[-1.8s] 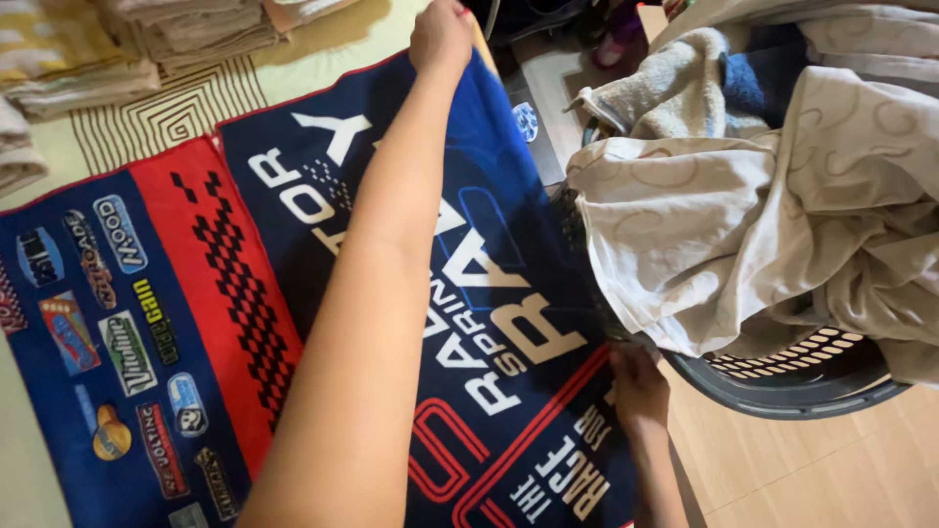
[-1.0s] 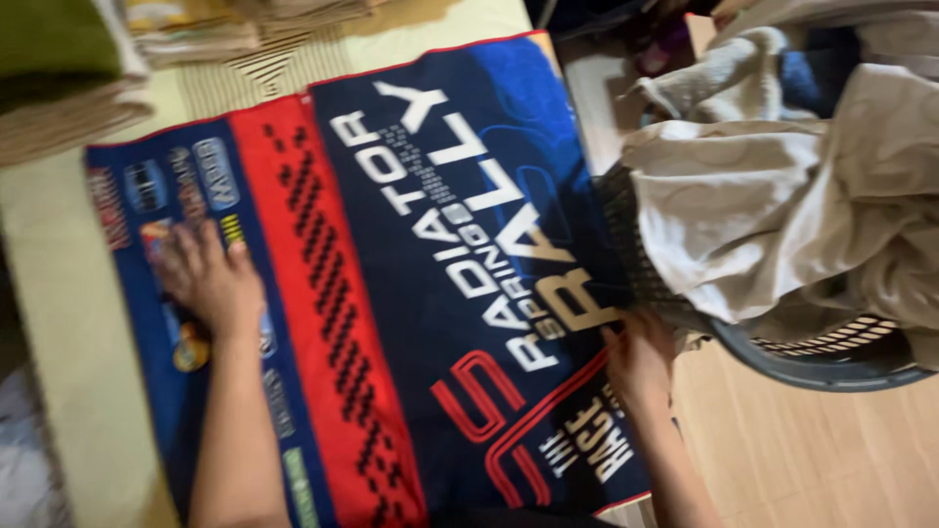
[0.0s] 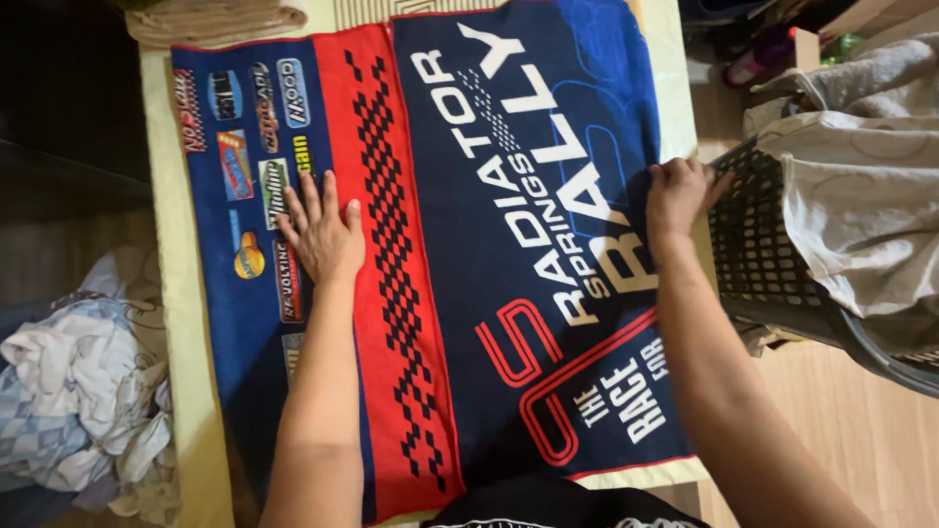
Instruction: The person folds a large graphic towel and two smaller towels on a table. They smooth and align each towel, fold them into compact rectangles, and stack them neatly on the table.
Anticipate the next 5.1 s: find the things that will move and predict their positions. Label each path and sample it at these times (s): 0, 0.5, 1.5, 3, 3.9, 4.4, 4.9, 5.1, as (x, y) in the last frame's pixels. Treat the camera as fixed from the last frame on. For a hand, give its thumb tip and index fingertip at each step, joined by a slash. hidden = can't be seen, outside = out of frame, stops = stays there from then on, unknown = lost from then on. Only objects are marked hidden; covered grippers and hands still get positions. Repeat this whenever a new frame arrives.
large navy and red Cars graphic towel: (425, 257) (438, 260) (455, 270) (448, 268) (453, 261) (455, 258) (446, 247) (445, 247)
left hand: (355, 202)/(326, 172) (356, 204)/(328, 174) (350, 207)/(323, 176) (440, 302)/(419, 271) (455, 372)/(451, 344) (493, 411)/(477, 407) (496, 419)/(479, 416) (493, 420)/(476, 422)
right hand: (654, 168)/(663, 174) (649, 111)/(663, 119) (640, 25)/(657, 31) (634, 322)/(660, 302) (721, 321)/(724, 322) (719, 383)/(731, 389) (677, 215)/(694, 219) (657, 176)/(678, 179)

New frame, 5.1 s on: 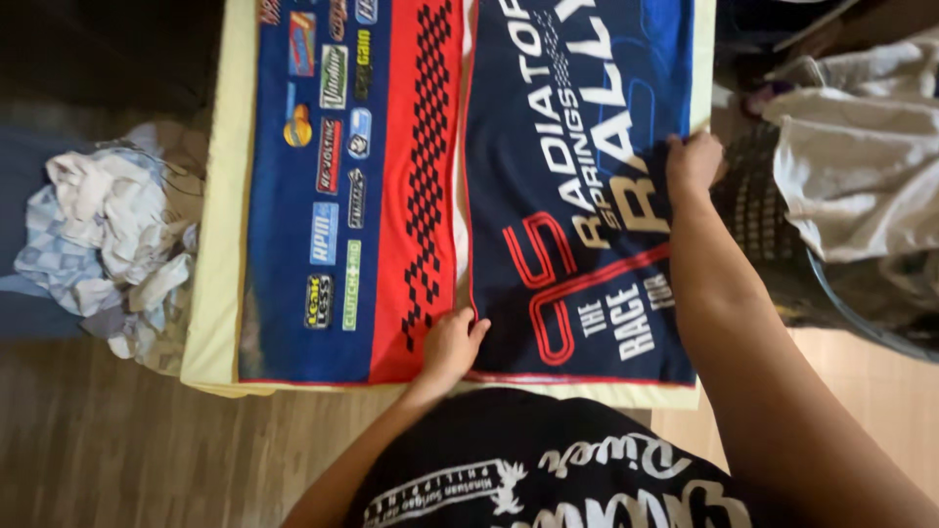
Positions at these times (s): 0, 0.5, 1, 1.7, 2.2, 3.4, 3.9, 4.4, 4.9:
large navy and red Cars graphic towel: (469, 161) (476, 160) (472, 157) (475, 189) (472, 175) (476, 166) stops
left hand: (487, 319)/(470, 320) (481, 319)/(457, 320) (484, 265)/(463, 268) (473, 4)/(466, 13) outside (495, 256)/(489, 239) (484, 334)/(467, 329) (488, 349)/(479, 353) (474, 363)/(460, 364)
right hand: (670, 137)/(688, 142) (698, 93)/(706, 99) (664, 53)/(695, 46) (679, 21)/(686, 25) (665, 2)/outside (656, 280)/(686, 267) (683, 312)/(691, 318) (686, 320)/(702, 330) (686, 340)/(704, 341)

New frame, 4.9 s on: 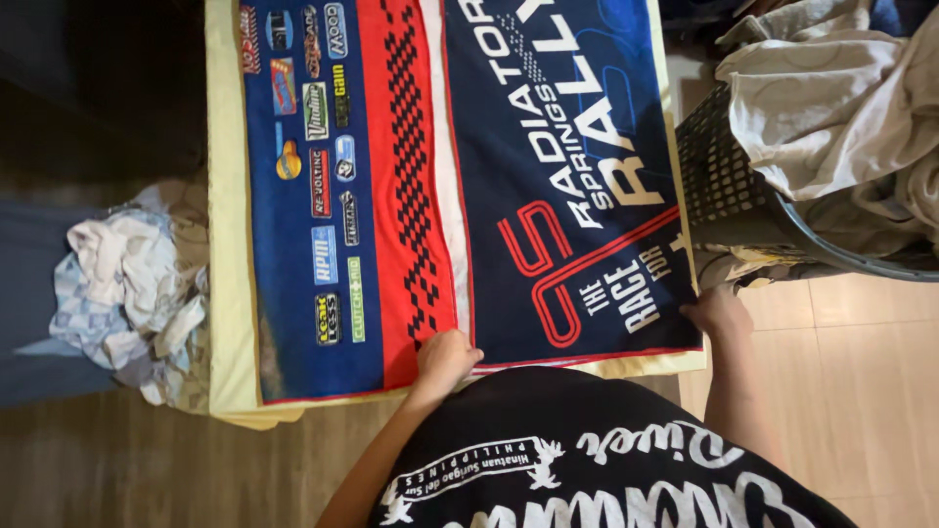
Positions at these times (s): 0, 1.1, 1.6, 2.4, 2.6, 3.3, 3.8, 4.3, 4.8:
left hand: (480, 355)/(467, 357) (519, 294)/(525, 253) (454, 281)/(434, 280) (434, 296)/(430, 283) (429, 304)/(426, 284) (466, 297)/(460, 274) (459, 303)/(457, 273) (281, 272)/(255, 270) (266, 283)/(259, 286)
right hand: (681, 311)/(699, 309) (630, 95)/(642, 74) (467, 57)/(474, 59) (417, 26)/(421, 24) outside (452, 6)/outside outside (451, 162)/(453, 144) (443, 206)/(441, 165)

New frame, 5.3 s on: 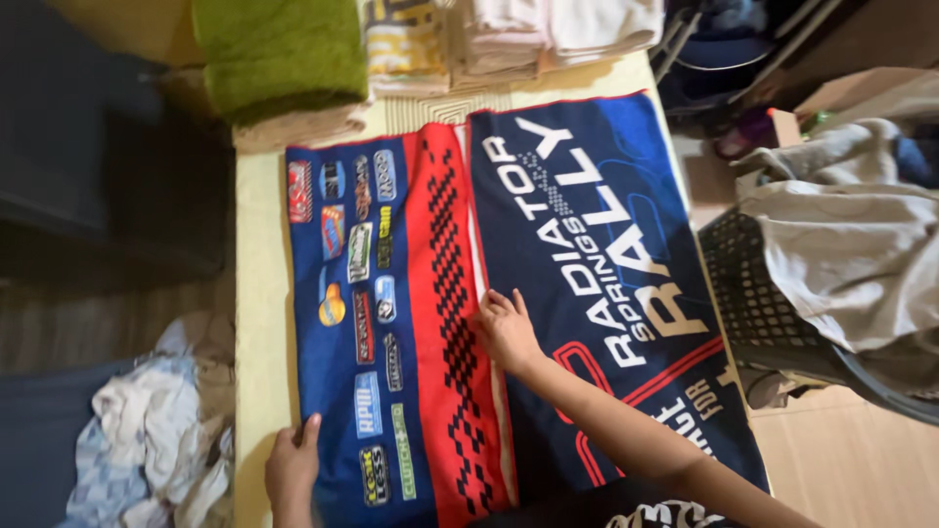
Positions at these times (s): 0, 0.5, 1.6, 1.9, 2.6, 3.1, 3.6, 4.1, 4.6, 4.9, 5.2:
large navy and red Cars graphic towel: (499, 315) (504, 330) (512, 325) (508, 309) (498, 282) (498, 278) (496, 277) (501, 331) (563, 366) (569, 358) (603, 329)
left hand: (318, 419)/(303, 437) (321, 416)/(304, 421) (316, 391)/(305, 400) (339, 278)/(336, 276) (456, 117)/(457, 121) (453, 113)/(453, 112) (382, 222)/(384, 202) (339, 466)/(321, 471) (522, 403)/(506, 378) (550, 399)/(531, 375) (708, 451)/(694, 410)
right hand: (478, 329)/(478, 304) (484, 358)/(485, 337) (505, 439)/(486, 414) (495, 378)/(490, 363) (481, 287)/(490, 281) (485, 291)/(491, 285) (545, 309)/(550, 285) (695, 373)/(733, 347) (677, 400)/(671, 387) (718, 402)/(691, 399) (699, 314)/(656, 323)

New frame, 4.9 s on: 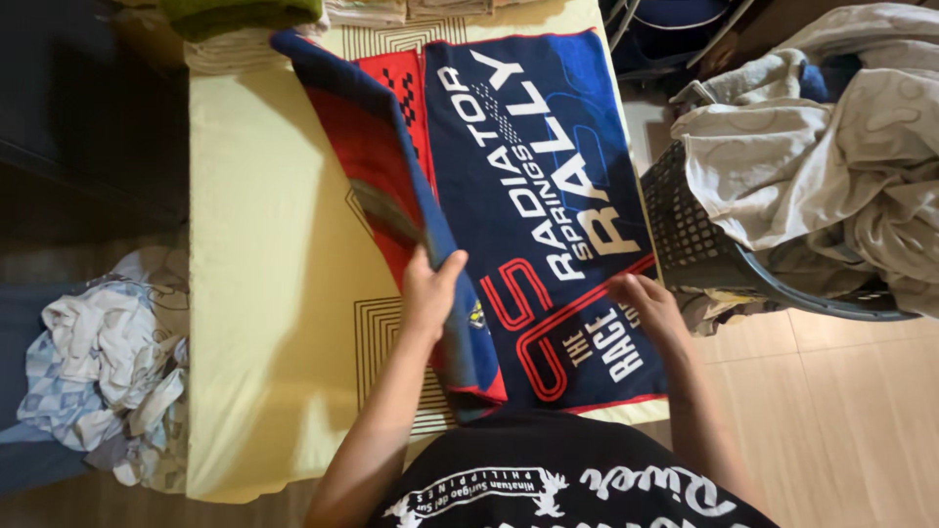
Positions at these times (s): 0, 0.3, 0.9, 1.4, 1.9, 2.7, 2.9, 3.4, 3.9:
large navy and red Cars graphic towel: (484, 220) (528, 215) (529, 219) (529, 190) (549, 204) (541, 211) (548, 206) (549, 217) (528, 222)
left hand: (466, 253)/(453, 238) (611, 311)/(603, 281) (526, 82)/(526, 83) (536, 26)/(537, 26) (611, 8)/(615, 2) (448, 53)/(429, 51) (451, 37)/(442, 30) (613, 49)/(616, 41) unknown
right hand: (625, 274)/(606, 280) (609, 197)/(578, 213) (606, 236)/(612, 237) (609, 254)/(618, 255) (630, 289)/(633, 291) (663, 312)/(666, 314) (659, 316)/(663, 320) (647, 373)/(655, 370) (655, 346)/(657, 348)

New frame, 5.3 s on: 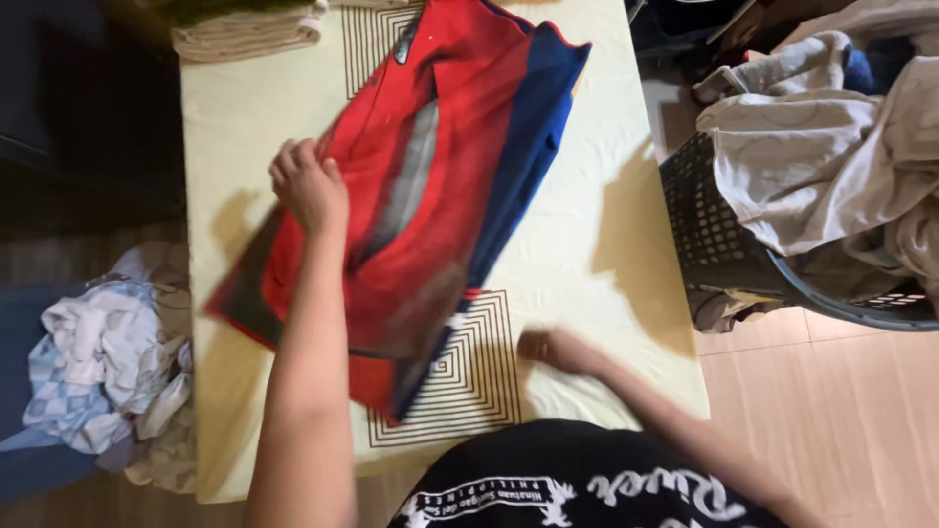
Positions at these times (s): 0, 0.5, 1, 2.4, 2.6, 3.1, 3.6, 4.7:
large navy and red Cars graphic towel: (411, 205) (390, 209) (399, 208) (408, 220) (398, 222) (399, 229) (401, 230) (390, 226)
left hand: (334, 164)/(323, 151) (420, 337)/(415, 303) (302, 331)/(313, 297) (232, 342)/(236, 327) (179, 332)/(185, 321) (218, 367)/(224, 356) (296, 285)/(277, 256) (233, 173)/(208, 152)
right hand: (530, 350)/(523, 348) (550, 182)/(533, 158) (555, 277)/(551, 265) (622, 227)/(621, 221) (644, 204)/(644, 201) (616, 274)/(621, 268) (582, 117)/(596, 122) (504, 138)/(509, 108)

